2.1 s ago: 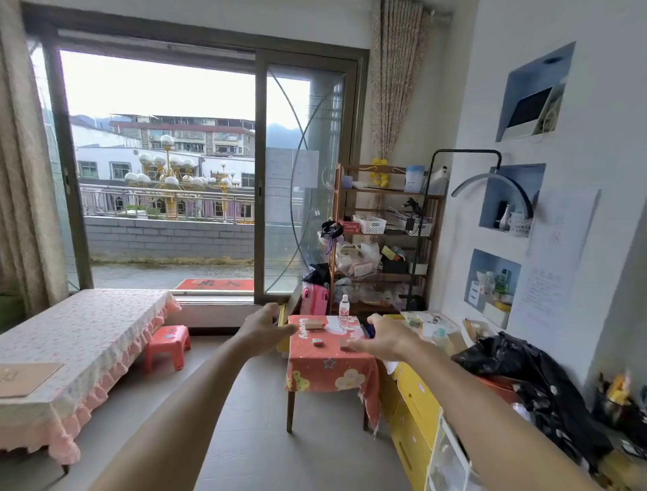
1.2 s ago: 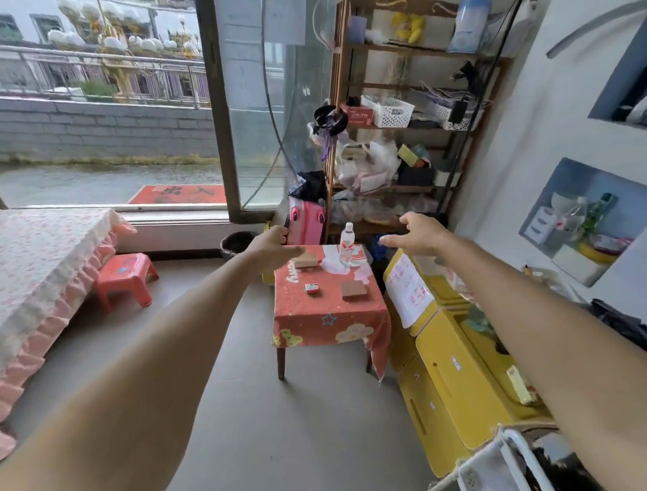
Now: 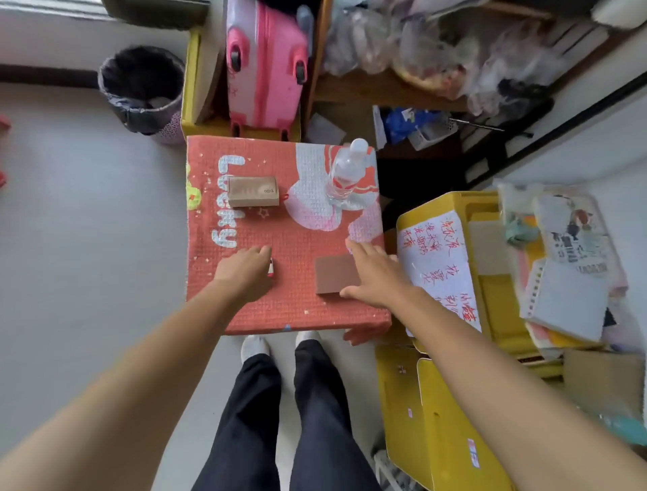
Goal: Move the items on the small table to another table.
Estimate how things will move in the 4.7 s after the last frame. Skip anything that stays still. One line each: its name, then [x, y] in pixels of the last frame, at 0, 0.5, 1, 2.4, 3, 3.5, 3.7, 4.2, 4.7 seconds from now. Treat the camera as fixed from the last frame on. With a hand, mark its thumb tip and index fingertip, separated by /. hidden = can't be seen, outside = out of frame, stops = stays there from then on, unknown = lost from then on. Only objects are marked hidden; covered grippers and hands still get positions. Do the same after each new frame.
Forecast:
small red and white eraser pack: [270, 268] [216, 252] [116, 222] hidden outside outside outside outside hidden
flat reddish-brown box: [339, 274] [331, 274] [193, 206] hidden hidden outside outside outside outside
left hand: [271, 276]/[267, 254] [259, 278]/[269, 252] [121, 224]/[88, 188] unknown
right hand: [337, 291]/[348, 234] [334, 289]/[327, 244] [202, 243]/[180, 171] unknown

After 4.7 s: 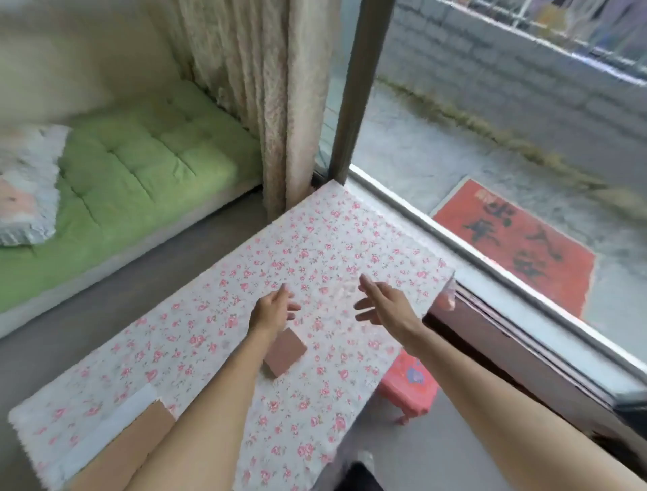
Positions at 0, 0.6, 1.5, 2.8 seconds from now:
left hand: [283, 284]/[294, 298] outside outside outside
right hand: [355, 278]/[352, 292] outside unknown

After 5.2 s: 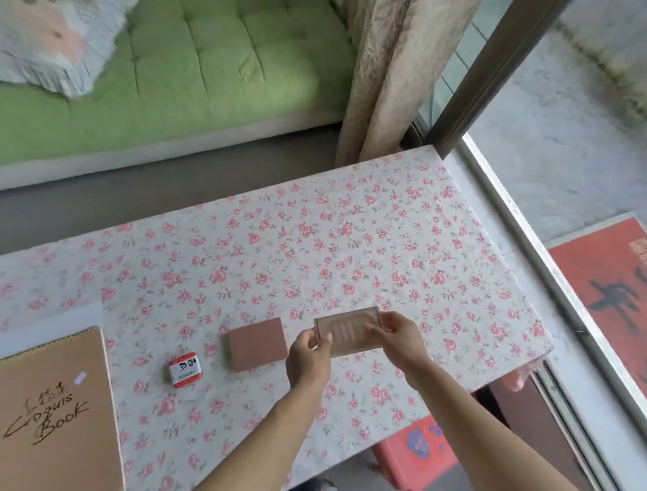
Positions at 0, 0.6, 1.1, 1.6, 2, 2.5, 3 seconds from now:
beige rectangular carton: [349, 332] [336, 316] [349, 322] stops
left hand: [326, 328]/[324, 333] [320, 320]/[315, 324] [378, 268]/[372, 264] outside unknown
right hand: [367, 324]/[369, 318] [351, 309]/[356, 300] [441, 285]/[453, 281] unknown

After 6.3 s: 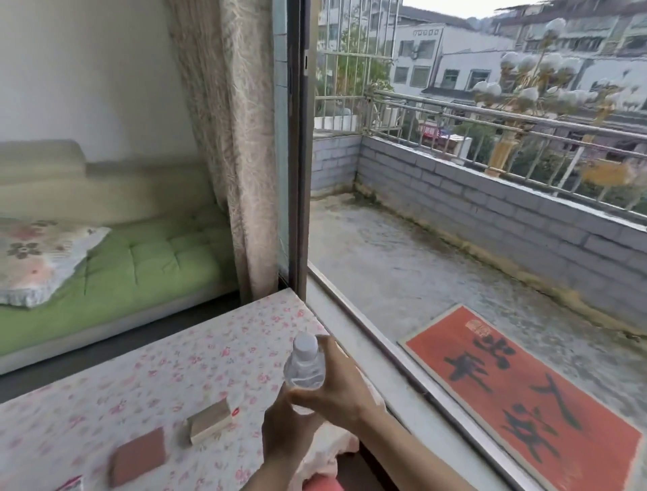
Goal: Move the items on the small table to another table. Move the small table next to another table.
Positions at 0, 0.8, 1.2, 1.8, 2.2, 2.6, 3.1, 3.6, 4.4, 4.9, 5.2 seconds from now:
clear plastic water bottle: [304, 371] [285, 351] [274, 372] [274, 364] stops
right hand: [287, 395]/[303, 346] [275, 348]/[284, 332] [262, 367]/[275, 351] [266, 359]/[278, 342] [289, 325]/[309, 311] [406, 328]/[422, 349] outside unknown

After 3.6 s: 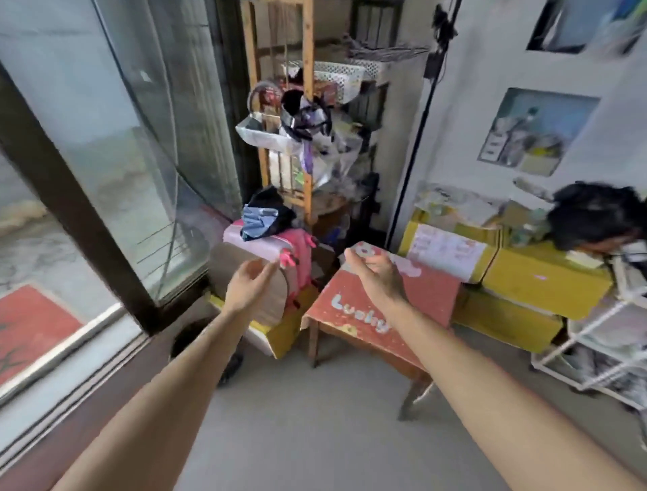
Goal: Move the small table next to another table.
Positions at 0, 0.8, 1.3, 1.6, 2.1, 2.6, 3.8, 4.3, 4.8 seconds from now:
small table with red Lucky cloth: [386, 309] [386, 309] [386, 309] [386, 309] [391, 310] [392, 307] outside outside hidden
left hand: [287, 259]/[278, 265] [428, 260]/[412, 264] [395, 305]/[386, 314] [391, 311]/[371, 324] [371, 315]/[361, 339] [374, 315]/[376, 333] outside unknown
right hand: [353, 242]/[360, 269] [479, 227]/[481, 237] [431, 239]/[436, 252] [411, 242]/[419, 253] [396, 257]/[400, 268] [401, 254]/[399, 269] outside outside unknown

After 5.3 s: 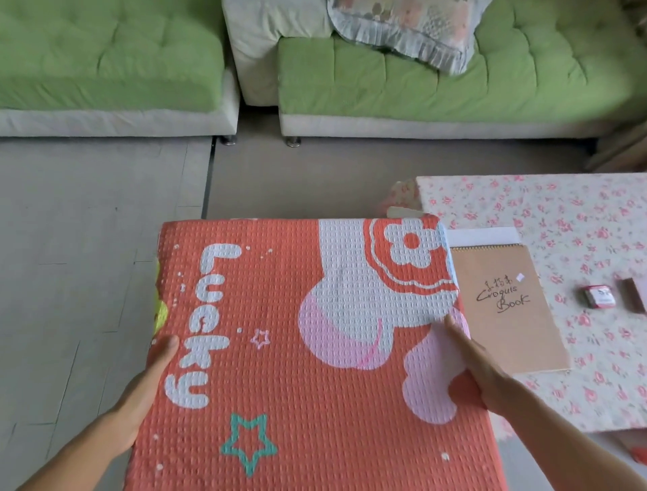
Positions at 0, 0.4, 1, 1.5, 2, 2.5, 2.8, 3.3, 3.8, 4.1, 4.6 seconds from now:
small table with red Lucky cloth: [311, 370] [326, 308] [330, 292] [322, 297] stops
brown spiral Croquis sketchbook: [508, 306] [508, 306] [508, 306] [508, 306] [508, 306] [508, 306] [506, 305] [529, 305] [367, 308] [327, 302] [333, 304]
right hand: [443, 326]/[425, 343] [422, 264]/[411, 293] [409, 252]/[402, 277] [404, 251]/[412, 281] [502, 298]/[507, 318] [566, 300]/[571, 304] [548, 293]/[548, 301] [579, 287]/[572, 301] [420, 285]/[414, 299] [367, 290]/[377, 298] [380, 298]/[385, 294]

